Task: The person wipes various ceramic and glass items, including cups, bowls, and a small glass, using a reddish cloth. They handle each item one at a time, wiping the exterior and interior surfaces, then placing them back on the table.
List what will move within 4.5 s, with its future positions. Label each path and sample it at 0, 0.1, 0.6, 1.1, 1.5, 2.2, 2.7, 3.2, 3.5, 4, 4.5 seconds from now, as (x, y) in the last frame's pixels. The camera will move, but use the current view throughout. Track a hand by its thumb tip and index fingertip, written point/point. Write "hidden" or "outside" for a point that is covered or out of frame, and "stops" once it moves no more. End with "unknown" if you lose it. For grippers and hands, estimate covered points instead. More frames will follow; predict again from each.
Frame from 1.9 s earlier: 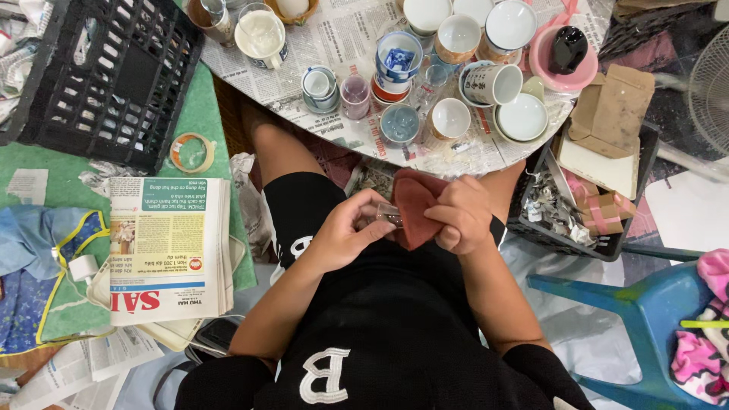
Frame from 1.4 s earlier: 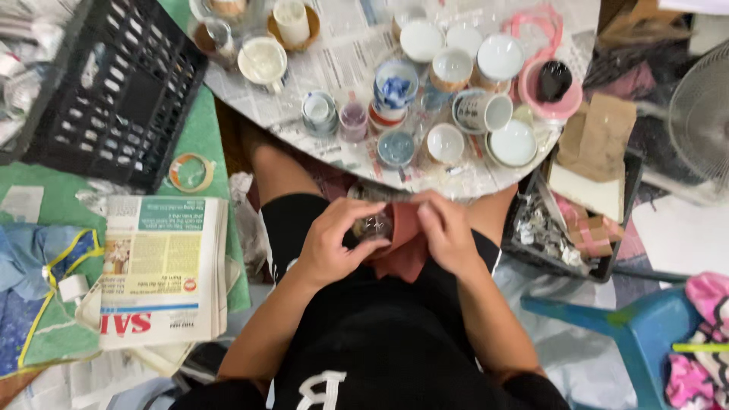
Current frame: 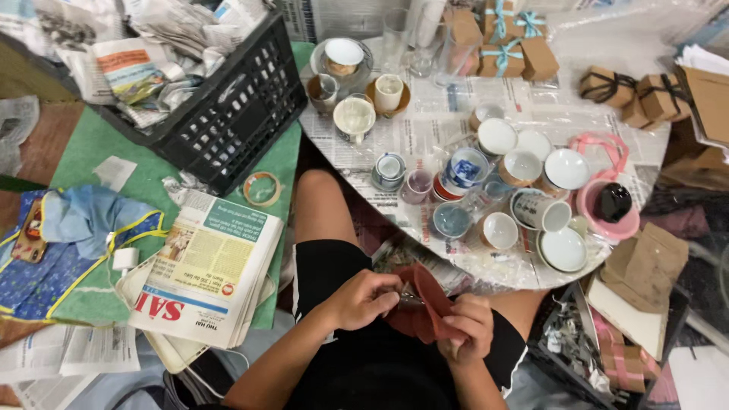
reddish cloth: (421, 305) (424, 311) (433, 326) (428, 309) (429, 311) (402, 292) (397, 269) (400, 258) (414, 257) (418, 255) (420, 254)
small clear glass: (407, 296) (404, 299) (419, 297) (411, 292) (419, 290) (341, 121) (345, 109) (349, 111) stops
orange patterned ceramic cup with white interior: (487, 116) (487, 116) (487, 116) (487, 116) (487, 116) (487, 116) (487, 116) (487, 116) (487, 116) (475, 118) (455, 75)
left hand: (398, 300)/(398, 303) (403, 301)/(397, 307) (415, 314)/(427, 274) (410, 302)/(418, 280) (413, 303)/(433, 289) (350, 103)/(349, 72) (354, 98)/(353, 76) (363, 108)/(356, 84) (419, 117)/(423, 96) (466, 131)/(486, 93) (459, 90)/(453, 54)
right hand: (448, 339)/(453, 319) (444, 339)/(447, 318) (465, 305)/(461, 297) (461, 304)/(452, 302) (470, 285)/(452, 271) (438, 271)/(418, 266) (426, 248)/(407, 244) (429, 239)/(409, 234) (446, 241)/(425, 236) (442, 244)/(420, 242) (449, 241)/(429, 236)

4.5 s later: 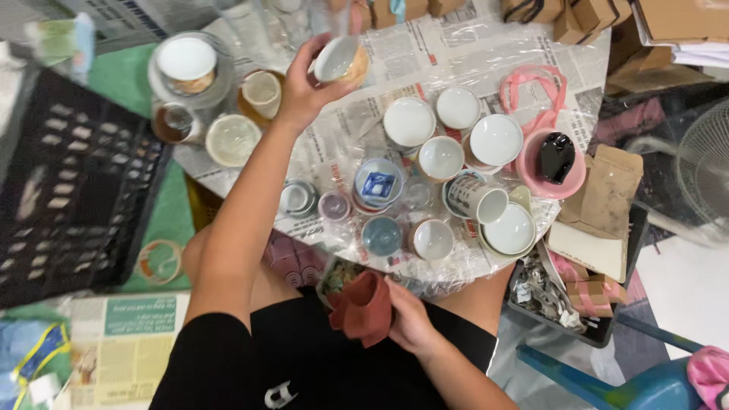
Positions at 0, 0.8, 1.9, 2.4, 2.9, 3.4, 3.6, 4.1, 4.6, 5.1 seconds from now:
reddish cloth: (362, 307) (375, 360) (356, 350) (309, 361) (333, 355) (333, 330) (364, 333) (343, 341) (389, 359) (418, 355)
orange patterned ceramic cup with white interior: (341, 63) (340, 281) (348, 318) (335, 290) (340, 297) (345, 304) (347, 306) (363, 321) (380, 338) (391, 352)
left hand: (350, 88)/(327, 34) (312, 285)/(350, 278) (338, 367)/(351, 327) (309, 312)/(339, 309) (347, 369)/(352, 334) (317, 317)/(350, 297) (320, 316)/(339, 292) (342, 297)/(365, 294) (360, 332)/(395, 331) (378, 405)/(392, 354)
right hand: (392, 282)/(368, 279) (376, 401)/(362, 369) (361, 356)/(350, 339) (345, 383)/(338, 365) (359, 366)/(345, 355) (356, 365)/(354, 327) (373, 341)/(372, 311) (364, 367)/(364, 345) (387, 375)/(384, 362) (403, 352)/(402, 322)

